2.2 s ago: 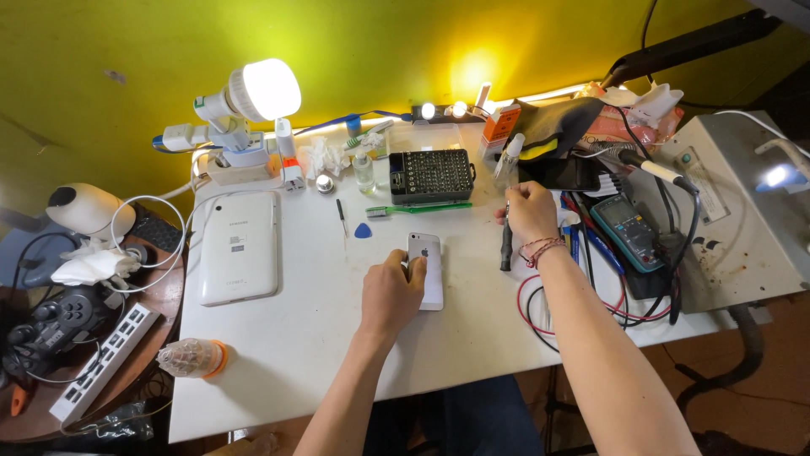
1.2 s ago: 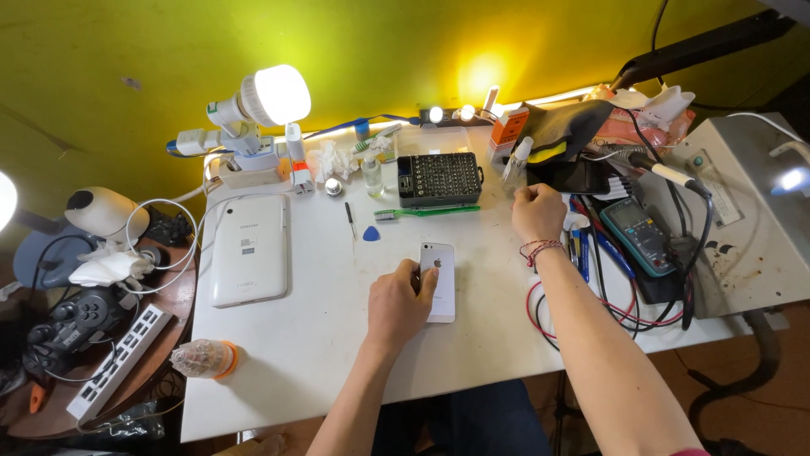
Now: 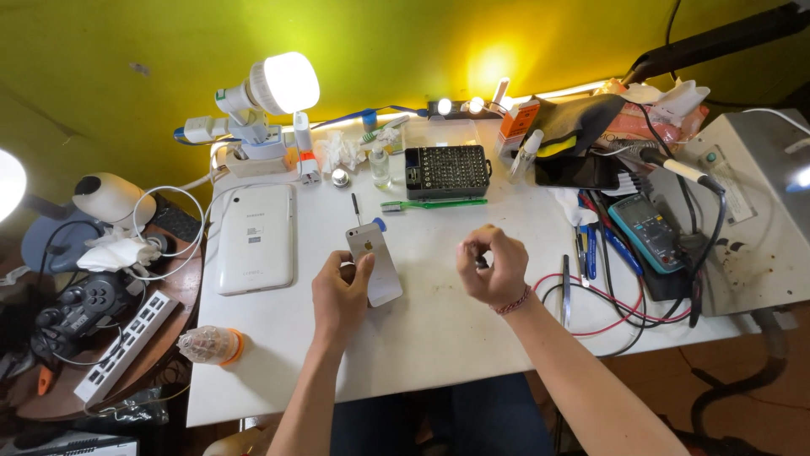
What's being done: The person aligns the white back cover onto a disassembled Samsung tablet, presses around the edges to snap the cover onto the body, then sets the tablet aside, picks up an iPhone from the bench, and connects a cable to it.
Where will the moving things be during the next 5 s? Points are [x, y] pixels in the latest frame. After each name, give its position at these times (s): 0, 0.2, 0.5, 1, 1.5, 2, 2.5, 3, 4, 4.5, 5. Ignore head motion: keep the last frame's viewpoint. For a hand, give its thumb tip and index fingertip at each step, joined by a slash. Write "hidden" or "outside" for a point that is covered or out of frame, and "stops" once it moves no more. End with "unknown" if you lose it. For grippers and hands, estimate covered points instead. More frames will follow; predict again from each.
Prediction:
white and silver iPhone: [375, 263] [374, 267] [390, 275] [405, 256] [411, 259] [410, 273] [400, 273] [376, 262] [382, 263] [386, 265] [400, 271]
black precision screwdriver: [482, 262] [457, 263] [458, 262] [451, 273] [471, 274] [465, 278] [467, 295] [453, 286] [455, 284] [453, 285] [450, 291]
left hand: [370, 256]/[364, 262] [368, 259]/[359, 265] [386, 265]/[372, 272] [388, 265]/[382, 268] [399, 293]/[406, 278] [407, 300]/[390, 240] [391, 291]/[384, 250] [396, 288]/[369, 237] [396, 289]/[372, 235] [396, 290]/[375, 235] [394, 291]/[385, 249]
right hand: [463, 242]/[466, 246] [443, 257]/[454, 271] [443, 260]/[449, 268] [408, 303]/[429, 261] [404, 305]/[432, 262] [412, 303]/[423, 258] [422, 305]/[454, 249] [421, 281]/[438, 260] [422, 279]/[438, 267] [422, 282]/[439, 269] [415, 290]/[431, 235]

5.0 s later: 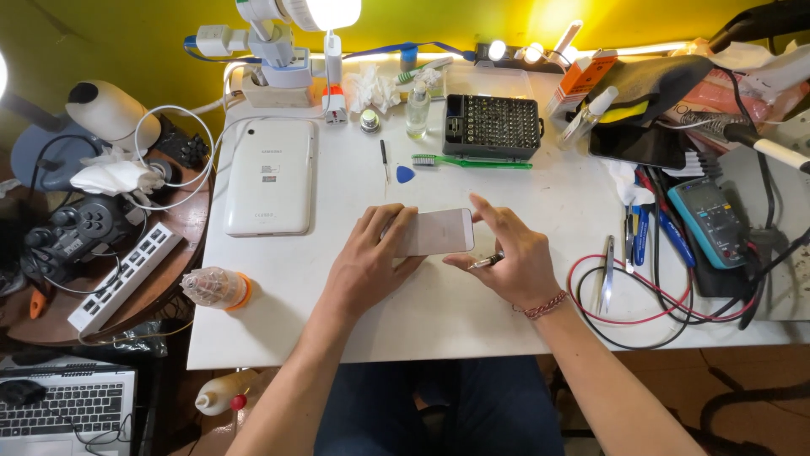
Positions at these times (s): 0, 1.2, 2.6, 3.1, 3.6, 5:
white and silver iPhone: [432, 233] [428, 225] [438, 223] [447, 221] [456, 214] [443, 214]
black precision screwdriver: [490, 261] [505, 253] [521, 230] [533, 230] stops
left hand: [420, 254]/[418, 207] [415, 211]/[405, 215] [426, 208]/[419, 201] [432, 211]/[427, 206] [441, 218]/[436, 214] [422, 210]/[429, 223]
right hand: [446, 256]/[474, 196] [448, 244]/[456, 234] [443, 242]/[462, 211] [449, 233]/[466, 199] [445, 244]/[466, 183] [422, 240]/[462, 200]

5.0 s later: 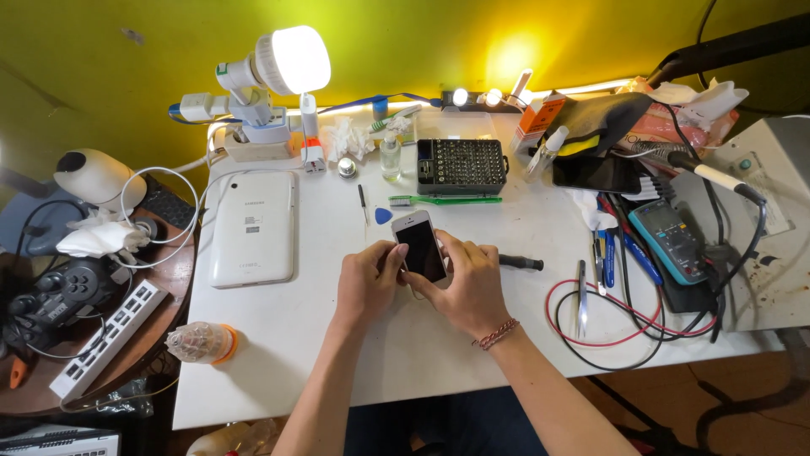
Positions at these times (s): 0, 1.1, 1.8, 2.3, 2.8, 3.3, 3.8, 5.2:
left hand: [400, 249]/[408, 260] [420, 267]/[418, 230] [418, 267]/[431, 249] [392, 256]/[401, 222] [413, 263]/[406, 239] [415, 265]/[405, 241] [380, 288]/[380, 280] [144, 291]/[138, 275]
right hand: [401, 278]/[437, 236] [430, 241]/[427, 252] [440, 237]/[430, 271] [426, 246]/[434, 266] [436, 260]/[453, 245] [436, 253]/[447, 243] [432, 263]/[441, 257] [157, 263]/[151, 259]

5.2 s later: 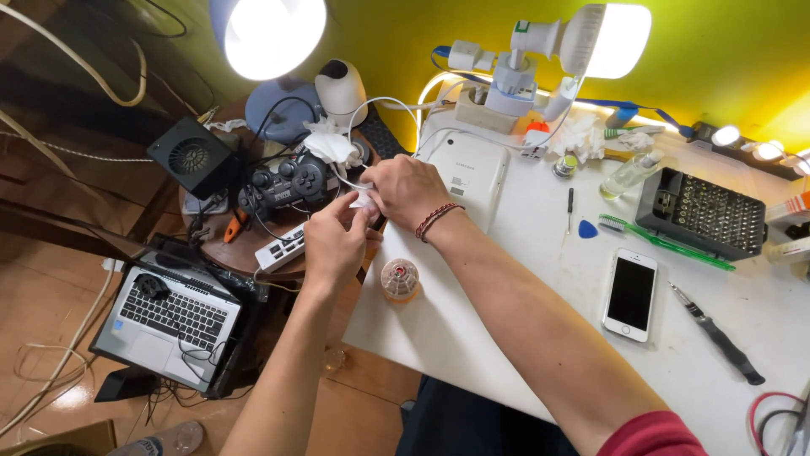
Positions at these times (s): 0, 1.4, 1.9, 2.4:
white and silver iPhone: [630, 294] [630, 294] [633, 297] [605, 278]
white charging cable: [382, 142] [492, 245] [513, 250] [514, 248]
left hand: [365, 212]/[358, 195] [640, 296]/[654, 275] [607, 293]/[608, 282] [604, 290]/[608, 282]
right hand: [372, 190]/[367, 183] [667, 276]/[661, 265] [638, 305]/[679, 290] [609, 304]/[636, 297]

